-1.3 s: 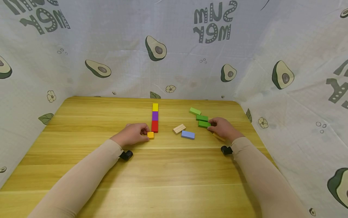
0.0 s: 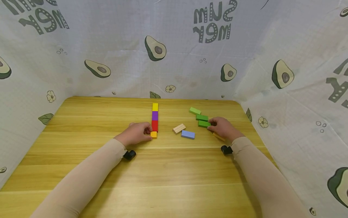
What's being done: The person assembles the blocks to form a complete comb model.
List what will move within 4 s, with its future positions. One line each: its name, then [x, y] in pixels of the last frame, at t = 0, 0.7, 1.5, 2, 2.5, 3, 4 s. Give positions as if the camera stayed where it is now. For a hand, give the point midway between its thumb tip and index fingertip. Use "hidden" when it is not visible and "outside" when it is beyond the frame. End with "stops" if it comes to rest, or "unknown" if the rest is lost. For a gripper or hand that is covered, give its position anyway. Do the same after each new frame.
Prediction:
green rectangular block: [204, 124] [205, 124] [204, 124] [205, 124] [204, 124] [204, 124] [164, 147]
left hand: [157, 137] [158, 137] [160, 132] [159, 129] stops
right hand: [215, 125] [215, 125] [215, 125] [215, 125] [215, 125] [215, 127] [169, 148]

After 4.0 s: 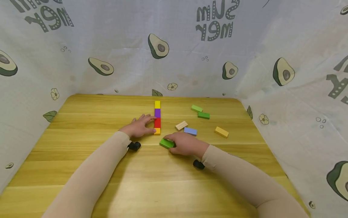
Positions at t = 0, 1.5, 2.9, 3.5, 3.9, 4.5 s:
green rectangular block: [167, 144] [159, 143] [157, 140] stops
right hand: [172, 145] [165, 143] [164, 141] [164, 141] stops

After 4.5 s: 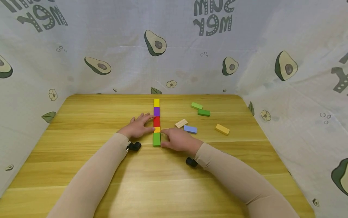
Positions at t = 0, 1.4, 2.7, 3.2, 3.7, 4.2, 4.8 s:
natural wood block: [181, 124] [181, 124] [168, 141] [165, 148] [164, 152] [164, 153] [160, 156]
right hand: [166, 139] [188, 128] [174, 143] [171, 150] [170, 153] [169, 155] [165, 158]

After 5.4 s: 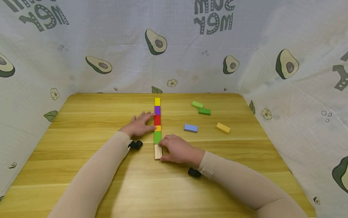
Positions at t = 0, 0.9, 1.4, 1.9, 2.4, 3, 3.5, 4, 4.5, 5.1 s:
right hand: [165, 154] [164, 153] [164, 153] [172, 138] [187, 128] [189, 129] [190, 129] [192, 128] stops

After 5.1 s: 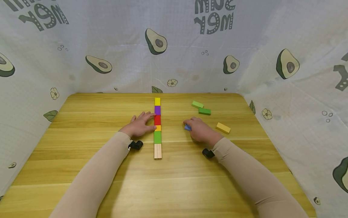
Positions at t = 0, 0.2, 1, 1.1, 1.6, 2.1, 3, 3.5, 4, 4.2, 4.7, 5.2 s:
light blue block: [189, 128] [189, 128] [190, 128] [190, 128] [190, 128] [190, 128] [190, 128] [190, 127] [188, 124] [186, 119] [177, 109] [172, 101]
right hand: [194, 127] [194, 127] [194, 127] [194, 127] [194, 127] [194, 127] [194, 127] [194, 126] [192, 122] [188, 119] [181, 108] [179, 101]

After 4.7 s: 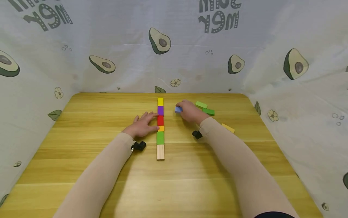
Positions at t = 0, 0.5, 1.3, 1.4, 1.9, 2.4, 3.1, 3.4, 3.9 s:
light blue block: [180, 110] [175, 102] [169, 100] stops
right hand: [184, 109] [182, 101] [176, 99] [176, 99] [177, 99] [178, 100] [178, 99] [178, 99] [196, 98]

